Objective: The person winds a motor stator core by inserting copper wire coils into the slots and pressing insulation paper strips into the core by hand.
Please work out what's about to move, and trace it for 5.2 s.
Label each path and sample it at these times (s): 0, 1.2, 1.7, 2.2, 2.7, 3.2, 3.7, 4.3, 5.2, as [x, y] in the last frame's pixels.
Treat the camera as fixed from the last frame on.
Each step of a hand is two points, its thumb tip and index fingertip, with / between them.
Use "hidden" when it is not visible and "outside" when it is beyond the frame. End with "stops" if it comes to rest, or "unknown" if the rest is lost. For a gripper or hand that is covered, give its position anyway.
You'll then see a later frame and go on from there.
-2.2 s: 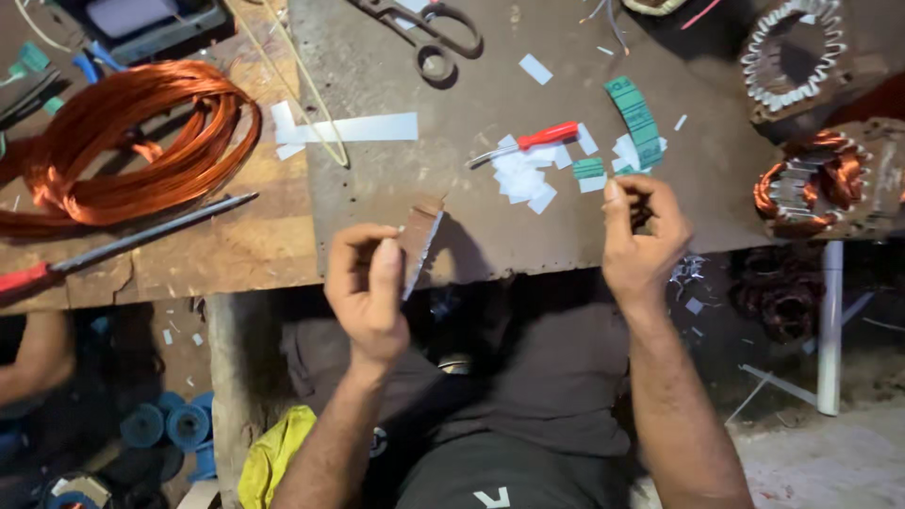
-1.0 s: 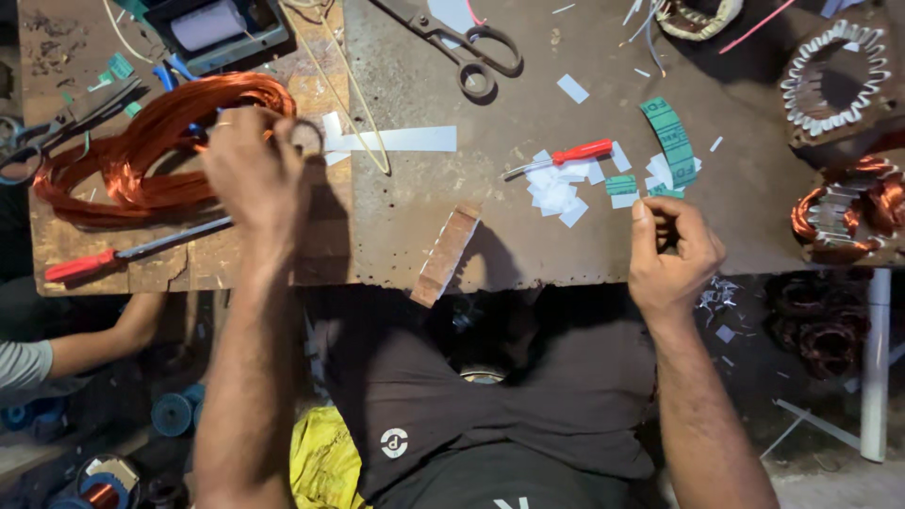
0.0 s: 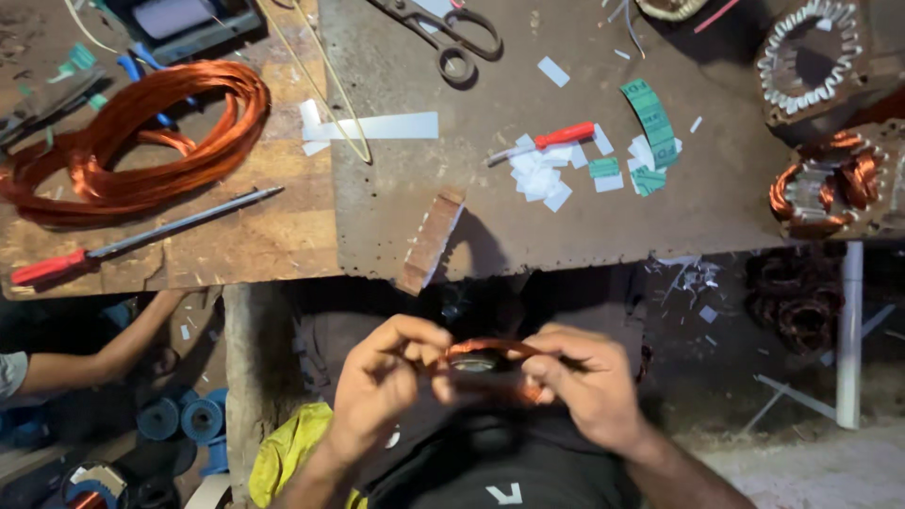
small copper wire coil: [488, 368] [498, 372] [517, 373] [510, 353] [516, 349] [515, 339] [575, 332] [500, 264] [471, 247]
left hand: [421, 364]/[434, 335] [429, 368]/[435, 375] [410, 371]/[421, 384] [415, 338]/[426, 366] [439, 327]/[452, 357] [484, 360]/[492, 353] [387, 303]/[399, 295] [410, 251]/[421, 243] [410, 241]/[408, 241]
right hand: [528, 362]/[513, 351] [565, 390]/[563, 384] [634, 369]/[621, 382] [618, 340]/[605, 362] [507, 386]/[506, 358] [513, 378]/[513, 360] [570, 370]/[572, 357] [476, 280]/[482, 271] [449, 266]/[464, 246]

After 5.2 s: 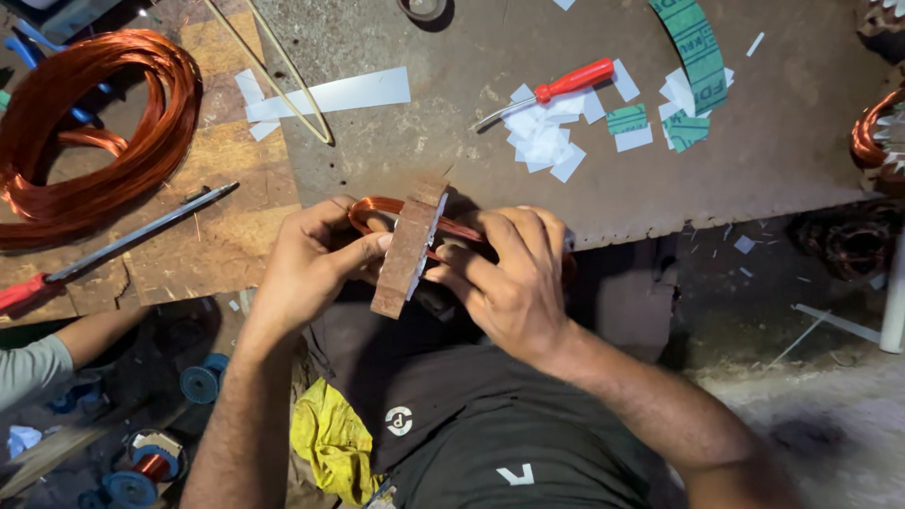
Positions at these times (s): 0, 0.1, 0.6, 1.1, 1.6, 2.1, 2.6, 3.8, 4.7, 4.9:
brown laminated stator core: [410, 247] [410, 250] [412, 251] [409, 250] [413, 251] [411, 252] [410, 251] [409, 271] stops
small copper wire coil: [460, 240] [459, 243] [451, 238] [450, 238] [454, 253] [458, 251] [458, 249] [468, 259] stops
small green insulation paper piece: [626, 119] [626, 119] [626, 119] [626, 119] [626, 119] [626, 119] [626, 119] [613, 133] [560, 300] [548, 339]
left hand: [384, 239]/[382, 236] [385, 239]/[383, 233] [388, 242]/[387, 231] [387, 244]/[386, 229] [390, 230]/[381, 194] [390, 230]/[398, 206] [388, 231]/[400, 204] [311, 220]/[301, 206] [568, 352]/[568, 325] [536, 359]/[541, 333]
right hand: [434, 277]/[449, 251] [435, 273]/[458, 251] [429, 265]/[470, 248] [440, 265]/[470, 249] [481, 256]/[476, 249] [485, 251]/[469, 234] [486, 249]/[455, 224] [637, 147]/[646, 124] [618, 305]/[622, 293] [559, 364]/[568, 341]

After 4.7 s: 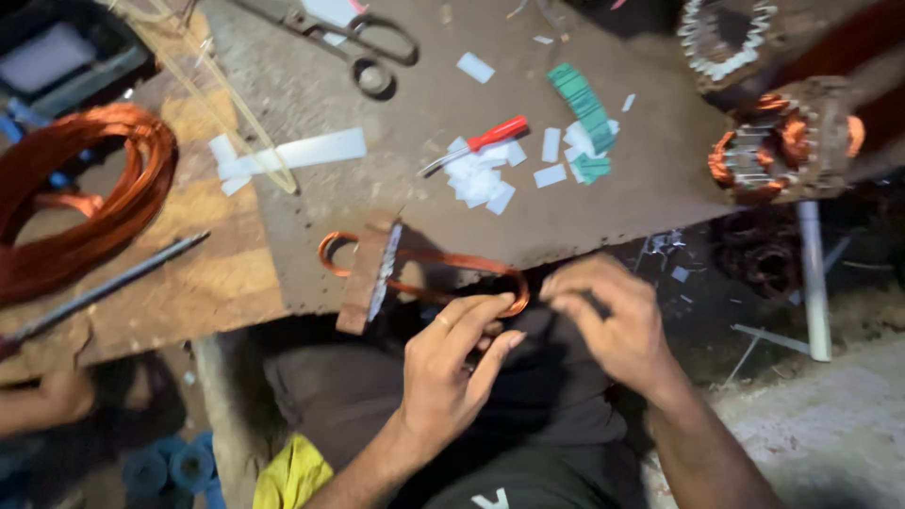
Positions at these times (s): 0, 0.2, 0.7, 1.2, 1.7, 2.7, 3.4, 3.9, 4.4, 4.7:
small green insulation paper piece: [507, 304] [500, 340] [439, 324] [402, 252] hidden hidden hidden hidden hidden hidden
small green insulation paper piece: [593, 167] [593, 167] [593, 167] [593, 167] [593, 167] [576, 233] [474, 365] [429, 305] [410, 282] [404, 284]
left hand: [512, 334]/[506, 307] [486, 343]/[487, 319] [374, 359]/[364, 353] [361, 245]/[358, 228] [354, 249]/[359, 233] [337, 238]/[342, 216] [458, 370]/[453, 344] [341, 328]/[336, 322] [357, 283]/[358, 262] [349, 287]/[353, 265]
right hand: [554, 298]/[554, 285] [509, 351]/[512, 327] [448, 330]/[453, 313] [415, 268]/[419, 252] [432, 267]/[410, 244] [584, 240]/[589, 223] [477, 379]/[479, 356] [429, 330]/[431, 311] [406, 285]/[411, 267] [408, 289]/[411, 268]

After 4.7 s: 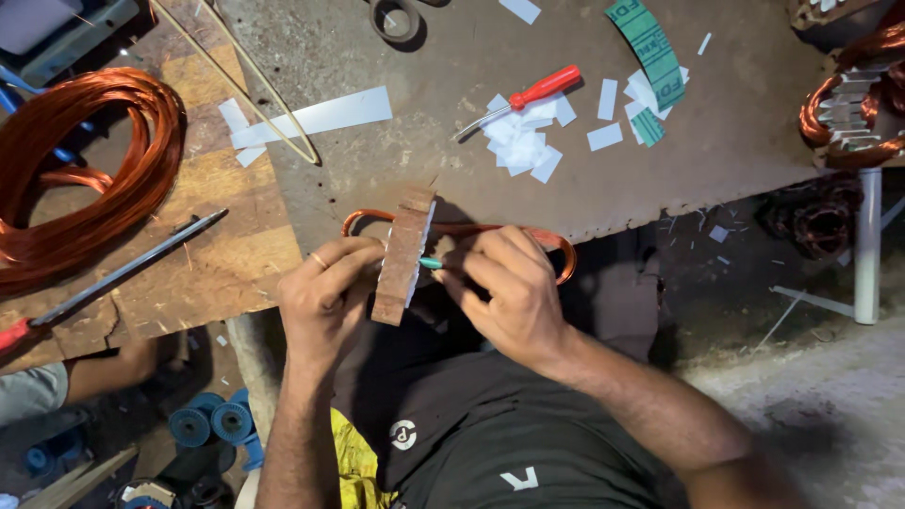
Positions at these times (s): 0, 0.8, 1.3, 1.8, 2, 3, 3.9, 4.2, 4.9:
brown laminated stator core: [404, 256] [400, 255] [398, 256] [395, 254] [398, 249] [414, 217] hidden hidden [411, 259]
small copper wire coil: [460, 246] [457, 250] [484, 257] [490, 266] [517, 272] [508, 274] [510, 200] [506, 230] [463, 240]
left hand: [373, 269]/[378, 247] [347, 259]/[360, 227] [376, 231]/[371, 214] [370, 217]/[375, 208] [489, 234]/[499, 217] [653, 215]/[603, 207] [546, 133]/[512, 151] [587, 115]/[529, 166] [368, 241]/[382, 230]
right hand: [441, 276]/[444, 253] [550, 280]/[551, 268] [589, 270]/[581, 268] [601, 285]/[603, 269] [616, 297]/[622, 288] [588, 324]/[554, 306] [505, 233]/[480, 217] [497, 250]/[485, 241] [457, 295]/[431, 274]

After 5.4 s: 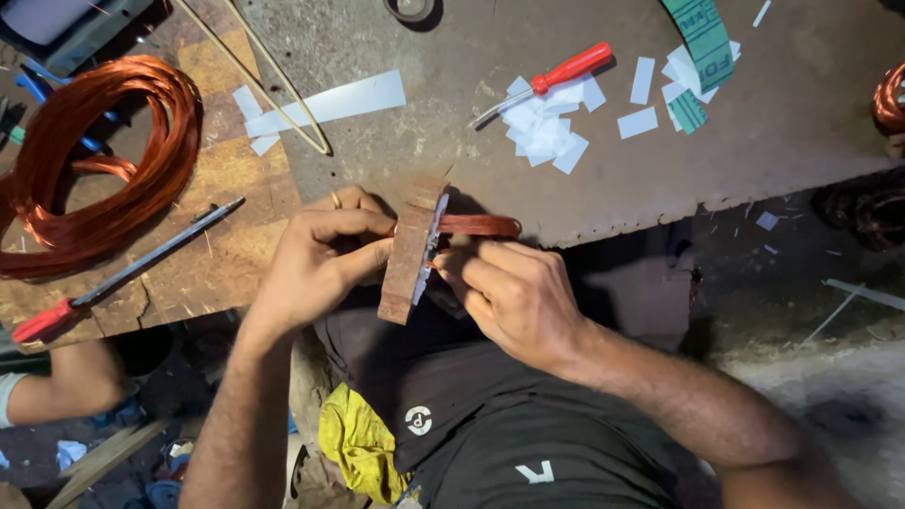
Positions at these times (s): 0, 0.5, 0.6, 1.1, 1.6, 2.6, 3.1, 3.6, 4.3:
small copper wire coil: [467, 228] [462, 225] [460, 226] [440, 224] [427, 223] [420, 221] [422, 226] [459, 249] [463, 259]
left hand: [394, 252]/[398, 237] [399, 251]/[399, 236] [400, 253]/[399, 240] [372, 237]/[365, 225] [383, 236]/[395, 220] [395, 232]/[401, 213] [377, 240]/[372, 211] [371, 244]/[385, 226] [395, 239]/[402, 227]
right hand: [460, 282]/[464, 280] [450, 277]/[449, 263] [448, 276]/[450, 262] [477, 279]/[470, 273] [464, 273]/[451, 266] [476, 295]/[445, 266] [504, 261]/[502, 231] [528, 274]/[531, 253] [500, 258]/[489, 237]

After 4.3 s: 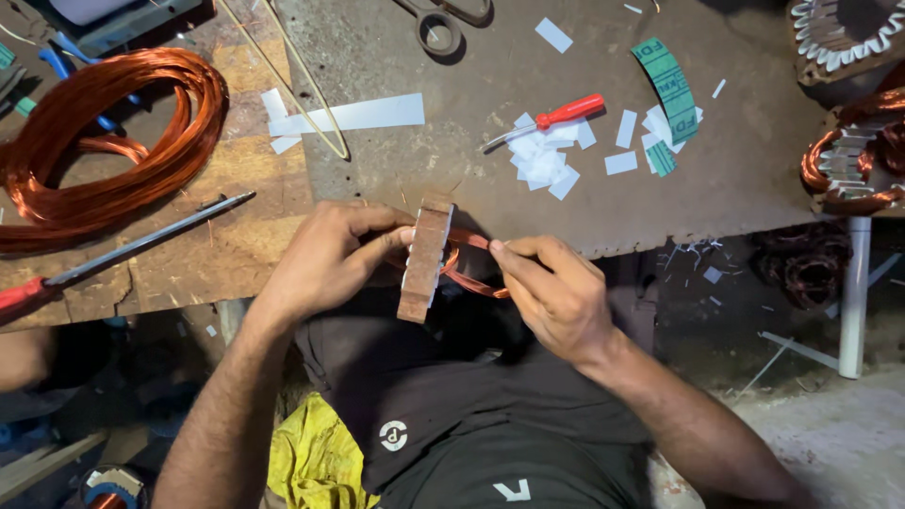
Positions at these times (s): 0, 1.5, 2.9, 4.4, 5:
brown laminated stator core: [426, 259] [426, 263] [425, 264] [407, 278] [419, 273]
small copper wire coil: [471, 260] [461, 258] [463, 245] [483, 250] [493, 240]
left hand: [410, 237]/[415, 229] [394, 236]/[407, 215] [403, 244]/[411, 224] [434, 245]/[412, 198] [440, 247]/[445, 197]
right hand: [505, 261]/[498, 239] [490, 255]/[472, 241] [464, 301]/[455, 289] [562, 318]/[538, 295] [542, 241]/[525, 248]

